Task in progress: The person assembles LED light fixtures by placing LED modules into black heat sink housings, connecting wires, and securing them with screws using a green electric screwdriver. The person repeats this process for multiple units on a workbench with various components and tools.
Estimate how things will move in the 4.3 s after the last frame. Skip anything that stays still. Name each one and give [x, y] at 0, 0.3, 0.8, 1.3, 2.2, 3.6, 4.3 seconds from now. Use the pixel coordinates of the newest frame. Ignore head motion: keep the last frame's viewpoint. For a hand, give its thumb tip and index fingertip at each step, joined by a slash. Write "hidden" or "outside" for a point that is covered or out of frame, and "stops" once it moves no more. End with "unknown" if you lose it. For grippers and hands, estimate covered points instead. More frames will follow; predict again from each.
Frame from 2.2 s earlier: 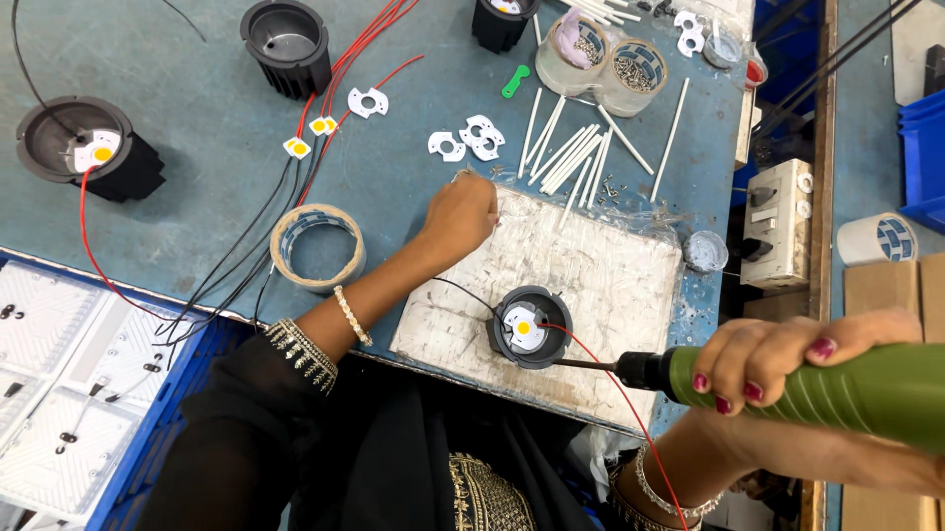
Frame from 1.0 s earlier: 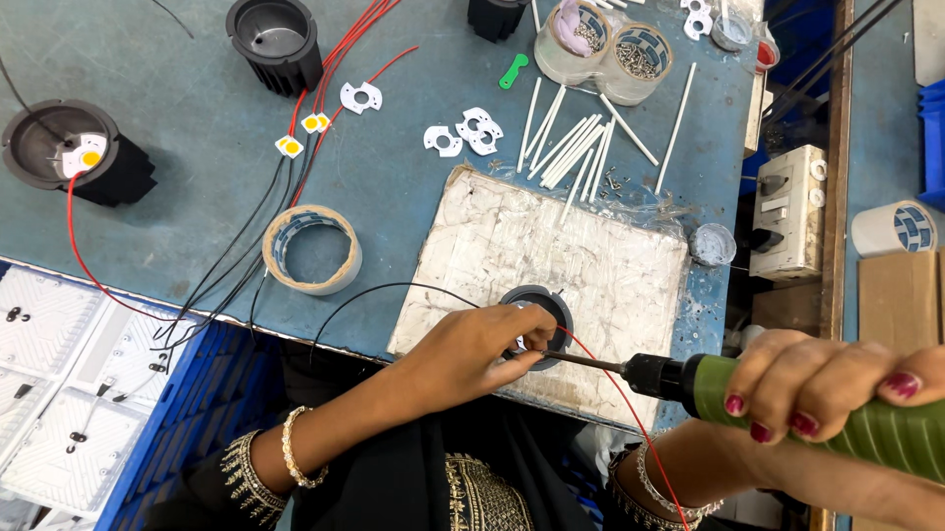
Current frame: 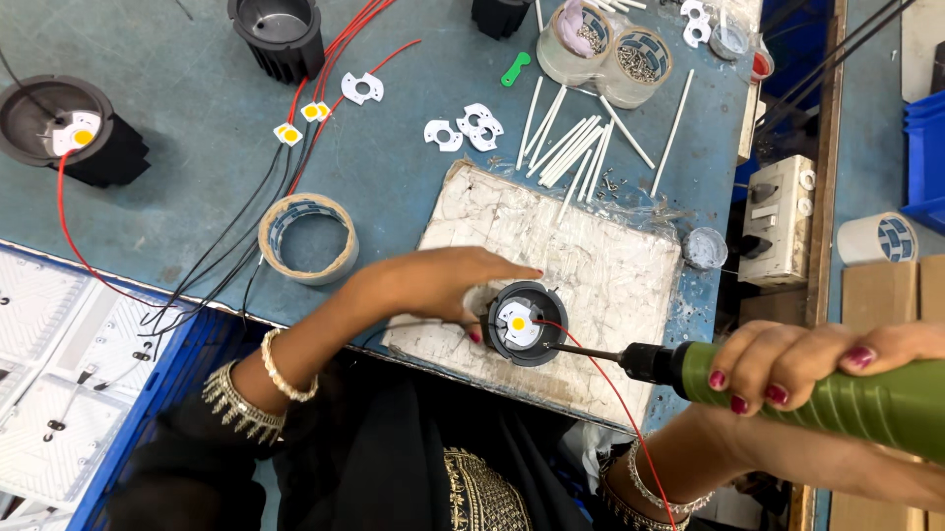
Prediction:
green electric screwdriver: [812, 391] [813, 390] [803, 390] [802, 391] [789, 402] [761, 395] [752, 391]
black heat sink housing with LED module: [526, 323] [531, 331] [537, 339] [544, 344] [552, 354] [542, 360] hidden
left hand: [474, 342]/[538, 267] [508, 368]/[535, 287] [489, 368]/[570, 270] [516, 388]/[549, 333] [549, 337]/[550, 332] [552, 341]/[555, 341] unknown
right hand: outside/[856, 366] outside/[853, 365] outside/[851, 361] outside/[854, 373] outside/[773, 382] [882, 484]/[697, 350] [876, 480]/[705, 353]

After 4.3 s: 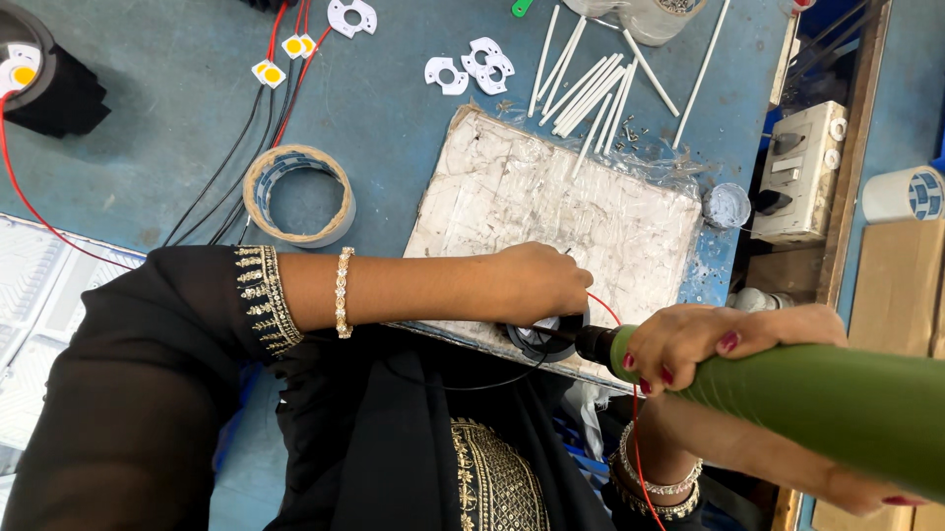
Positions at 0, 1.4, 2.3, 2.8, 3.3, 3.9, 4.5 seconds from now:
green electric screwdriver: [783, 386] [776, 394] [778, 392] [778, 399] [779, 391] [773, 390] [765, 372]
right hand: [917, 497]/[731, 340] [894, 510]/[723, 353] [899, 509]/[734, 353] [856, 465]/[723, 364] [817, 482]/[699, 363] [865, 506]/[704, 353] [882, 494]/[695, 326]

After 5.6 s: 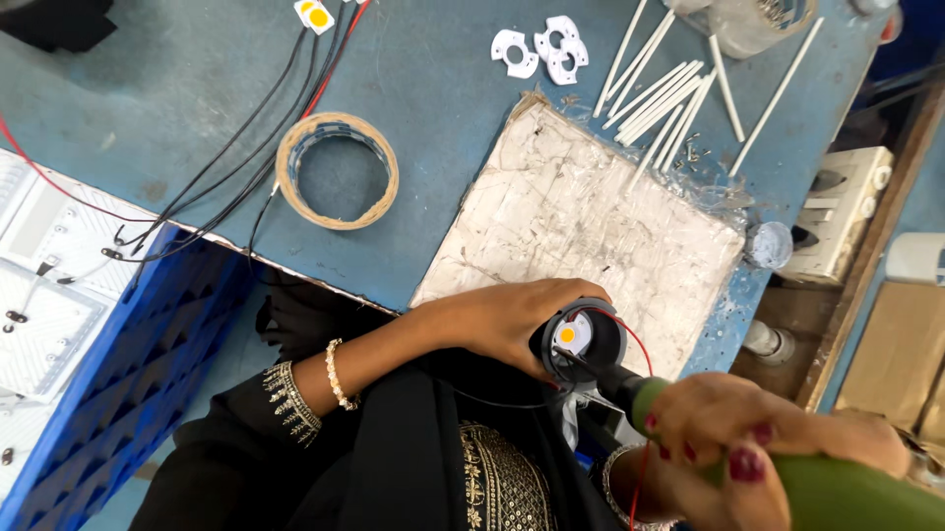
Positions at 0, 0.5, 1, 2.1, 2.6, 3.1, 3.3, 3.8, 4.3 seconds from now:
green electric screwdriver: [790, 475] [872, 466] [859, 424] [750, 407] [826, 389] outside outside stops
black heat sink housing with LED module: [579, 341] [579, 349] [579, 346] [581, 339] [581, 339] [579, 334] [573, 337] [561, 328] [555, 322]
red lead wire: [645, 357] [645, 357] [645, 357] [645, 357] [645, 357] [645, 357] [645, 357] [702, 442] [606, 349]
left hand: [560, 389]/[608, 305] [554, 404]/[605, 308] [557, 397]/[604, 309] [560, 381]/[605, 300] [558, 389]/[606, 300] [558, 374]/[608, 289] [554, 373]/[602, 291] [542, 367]/[587, 284] [537, 362]/[580, 277]
right hand: [750, 454]/[737, 449] [867, 446]/[890, 405] [852, 405]/[873, 367] [874, 413]/[821, 414] [885, 372]/[905, 368] [741, 458]/[754, 421] [638, 381]/[651, 338] [740, 452]/[720, 443] [605, 379]/[611, 403]

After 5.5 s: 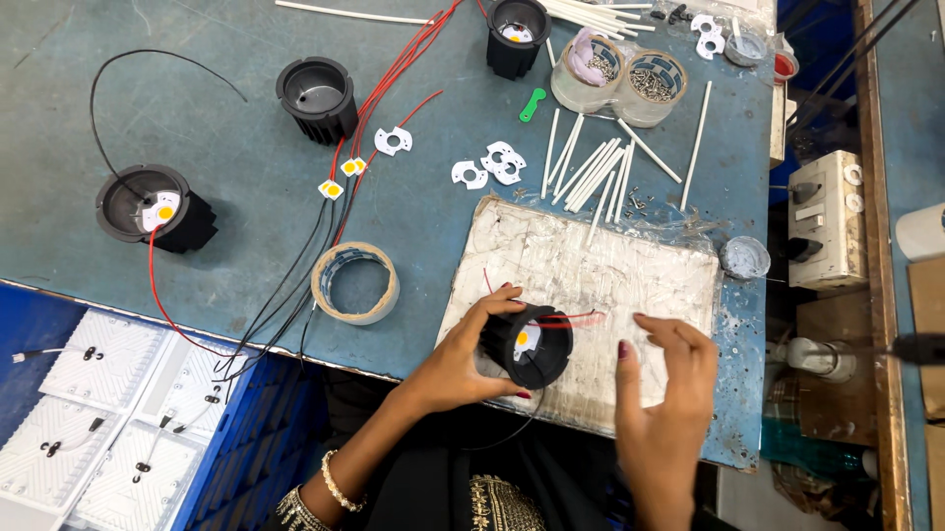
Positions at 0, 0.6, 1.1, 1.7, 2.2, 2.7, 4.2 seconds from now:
black heat sink housing with LED module: [527, 345] [527, 369] [535, 372] [531, 357] [522, 320] [532, 327] [515, 312]
red lead wire: [573, 317] [483, 275] [433, 242] [473, 210] stops
black lead wire: [509, 435] [509, 435] [509, 435] [509, 435] [549, 395] [592, 352] [550, 348]
left hand: [525, 396]/[522, 307] [449, 223]/[428, 195] [346, 136]/[324, 113] [386, 174]/[367, 123] [500, 341]/[490, 279] [499, 344]/[495, 294] [485, 339]/[476, 279]
right hand: [614, 350]/[632, 322] [556, 367]/[544, 341] [561, 372]/[551, 346] [562, 354]/[543, 345] [580, 346]/[568, 314] [630, 362]/[623, 349] [558, 365]/[563, 385]

